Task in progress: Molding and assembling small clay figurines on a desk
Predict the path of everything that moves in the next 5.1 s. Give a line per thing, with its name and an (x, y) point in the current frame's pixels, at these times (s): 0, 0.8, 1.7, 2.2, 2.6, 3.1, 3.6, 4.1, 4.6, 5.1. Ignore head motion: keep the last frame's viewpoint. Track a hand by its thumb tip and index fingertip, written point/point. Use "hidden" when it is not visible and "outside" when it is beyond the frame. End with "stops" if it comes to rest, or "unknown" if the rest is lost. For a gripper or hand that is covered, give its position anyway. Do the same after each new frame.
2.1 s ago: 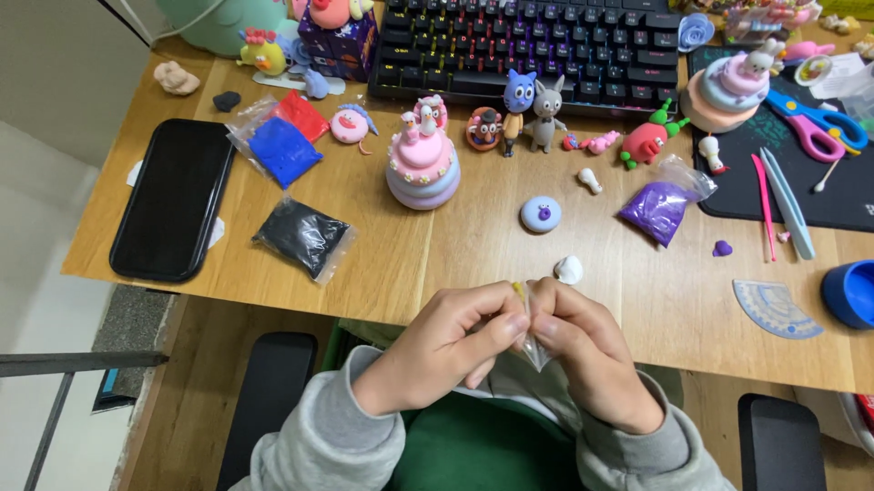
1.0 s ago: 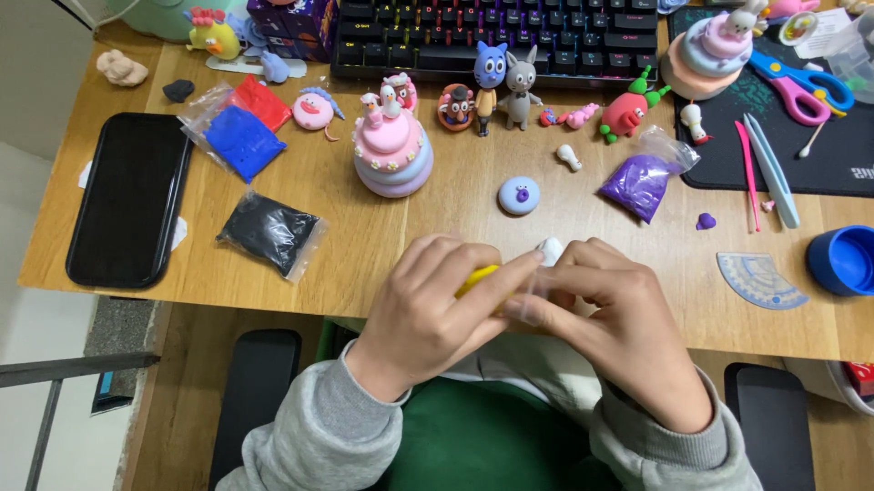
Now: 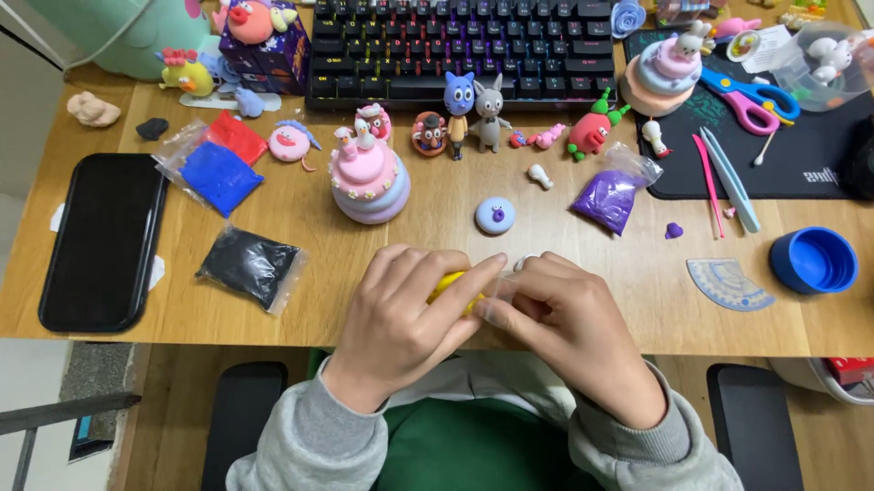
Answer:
bag of yellow clay: (462, 289) (462, 303) (446, 288) (447, 281) (458, 285) (471, 299) (448, 296) (417, 272) (417, 261) (415, 257)
lump of white clay with yellow tint: (523, 263) (523, 263) (523, 263) (523, 263) (523, 263) (523, 263) (523, 263) (522, 273) (547, 271) (566, 241)
left hand: (489, 297)/(499, 259) (492, 316)/(479, 251) (475, 307)/(458, 246) (464, 297)/(454, 236) (475, 303)/(468, 243) (482, 309)/(481, 265) (466, 314)/(454, 264) (437, 298)/(421, 233) (451, 296)/(411, 229) (562, 264)/(549, 181)
right hand: (481, 307)/(491, 311) (555, 279)/(549, 282) (549, 265)/(551, 263) (541, 274)/(540, 258) (550, 292)/(558, 263) (505, 296)/(493, 279) (569, 271)/(571, 273) (517, 284)/(526, 252) (548, 272)/(551, 272) (565, 255)/(627, 191)

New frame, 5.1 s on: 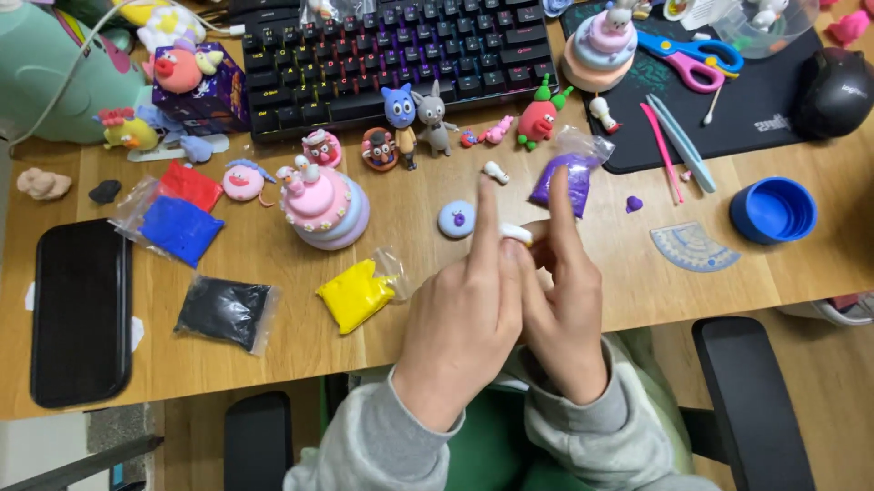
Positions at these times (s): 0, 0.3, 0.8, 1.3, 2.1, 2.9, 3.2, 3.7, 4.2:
lump of white clay with yellow tint: (515, 233) (592, 191) (469, 193) (446, 188) (475, 226) (465, 247) (463, 225) (472, 224) outside
left hand: (513, 257)/(489, 177) (586, 209)/(583, 147) (467, 216)/(471, 209) (433, 197)/(465, 188) (463, 235)/(441, 176) (465, 262)/(459, 236) (456, 235)/(441, 228) (469, 232)/(462, 211) (519, 12)/(517, 21)
right hand: (518, 246)/(566, 174) (595, 199)/(638, 137) (480, 192)/(478, 176) (537, 416)/(477, 270) (492, 228)/(488, 207) (496, 247)/(485, 236) (490, 225)/(482, 217) (490, 217)/(473, 202) (538, 18)/(535, 32)

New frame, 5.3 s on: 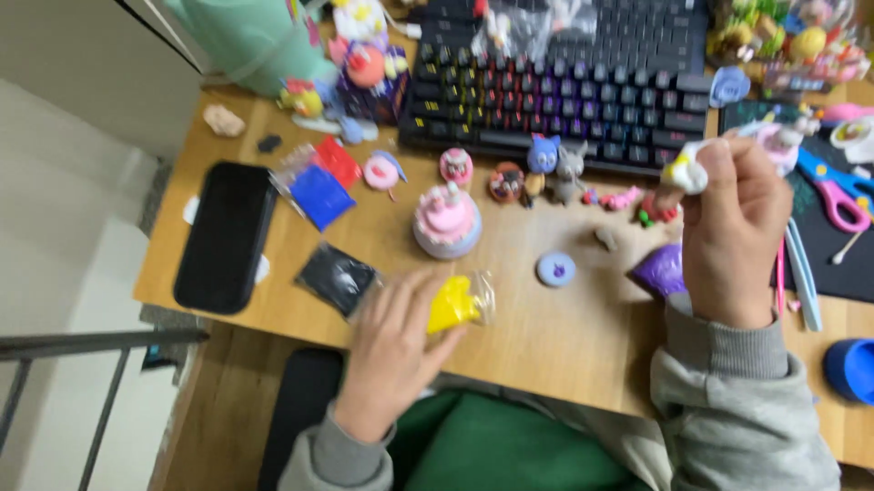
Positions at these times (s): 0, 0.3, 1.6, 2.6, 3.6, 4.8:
bag of yellow clay: (455, 303) (417, 323) (305, 215) stops
lump of white clay with yellow tint: (687, 169) (679, 147) (729, 118) (687, 141) (666, 161) (681, 165)
left hand: (466, 324)/(445, 267) (430, 329)/(405, 296) (718, 137)/(730, 95) (677, 156)/(669, 141) (659, 161)/(655, 135) (676, 186)/(650, 138)
right hand: (710, 142)/(693, 172) (716, 127)/(672, 146) (726, 115)/(684, 140) (690, 136)/(684, 135) (685, 168)/(716, 164) (685, 170)/(681, 157)

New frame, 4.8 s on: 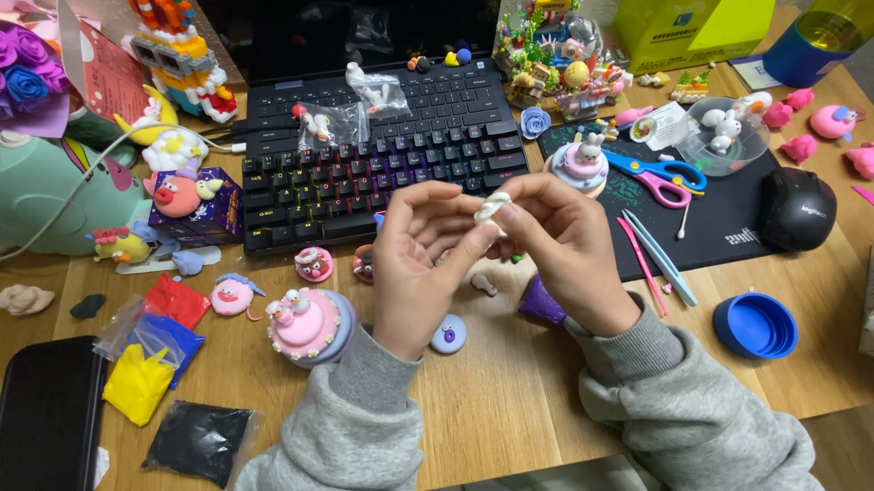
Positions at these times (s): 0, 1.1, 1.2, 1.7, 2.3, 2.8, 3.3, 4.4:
lump of white clay with yellow tint: (493, 209) (486, 221) (487, 218) (472, 221) (500, 215) (482, 223) (472, 228) (492, 220)
left hand: (494, 230)/(455, 192) (491, 234)/(479, 205) (488, 229)/(490, 218) (468, 217)/(483, 242) (500, 240)/(503, 212) (466, 230)/(482, 214) (461, 227)/(470, 250) (484, 237)/(485, 244)
right hand: (498, 212)/(493, 200) (498, 214)/(482, 207) (498, 213)/(477, 208) (486, 237)/(465, 200) (509, 210)/(520, 205) (487, 228)/(491, 187) (476, 236)/(483, 225) (508, 211)/(493, 189)

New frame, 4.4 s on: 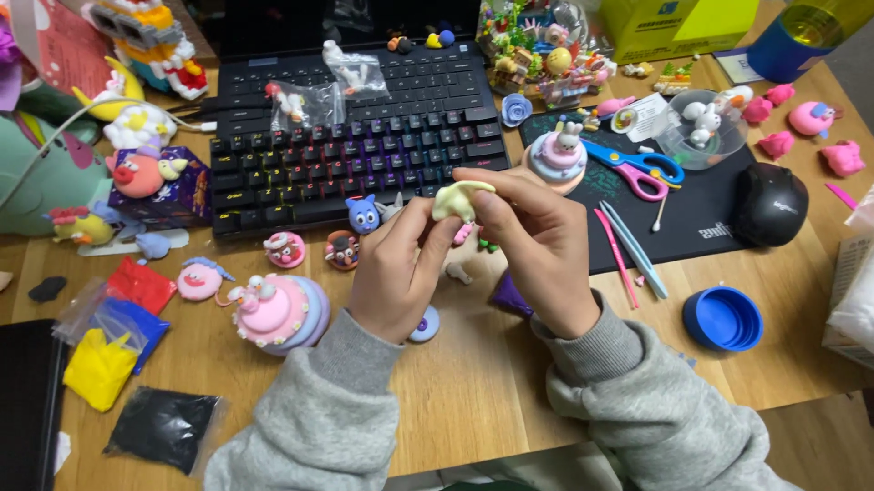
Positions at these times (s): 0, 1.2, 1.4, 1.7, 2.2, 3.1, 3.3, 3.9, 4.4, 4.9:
lump of white clay with yellow tint: (460, 200) (435, 197) (436, 211) (447, 214) (462, 196) (440, 201) (459, 187) (448, 207) (458, 196) (463, 198)
left hand: (452, 218)/(454, 226) (434, 205)/(441, 188) (429, 207)/(450, 192) (436, 214)/(431, 200) (452, 216)/(453, 196) (425, 197)/(419, 189) (442, 206)/(440, 181) (448, 217)/(443, 195) (438, 208)/(441, 173) (439, 219)/(430, 182)
right hand: (475, 192)/(461, 169) (465, 202)/(441, 192) (463, 204)/(445, 193) (438, 231)/(445, 182) (467, 192)/(466, 179) (438, 223)/(436, 191) (454, 195)/(464, 186) (466, 205)/(452, 200) (462, 211)/(462, 167) (471, 199)/(481, 173)

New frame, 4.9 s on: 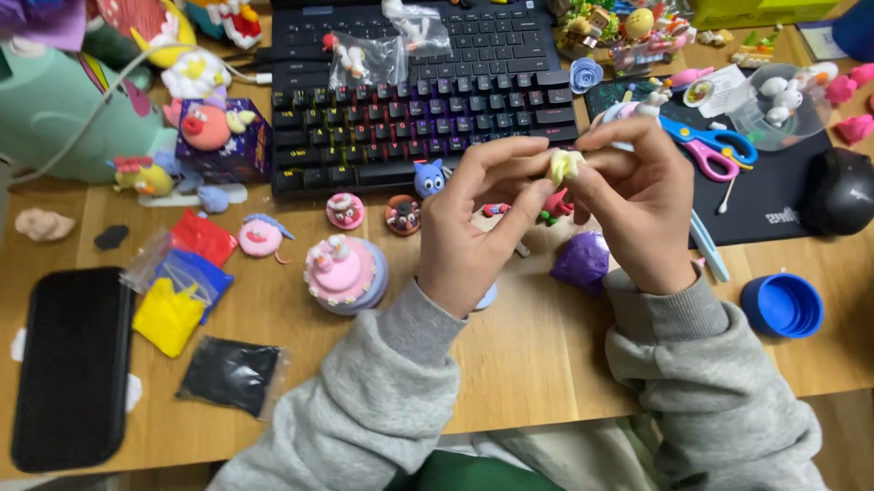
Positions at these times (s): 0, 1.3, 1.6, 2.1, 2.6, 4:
lump of white clay with yellow tint: (565, 165) (568, 184) (561, 187) (547, 191) (541, 199) (555, 346)
left hand: (547, 185)/(544, 146) (564, 211)/(544, 159) (551, 206)/(557, 171) (543, 212)/(546, 186) (528, 210)/(535, 199) (477, 472)/(483, 450)
right hand: (566, 166)/(579, 140) (575, 176)/(558, 156) (563, 181)/(562, 173) (552, 181)/(542, 163) (550, 197)/(542, 186) (559, 321)/(556, 338)

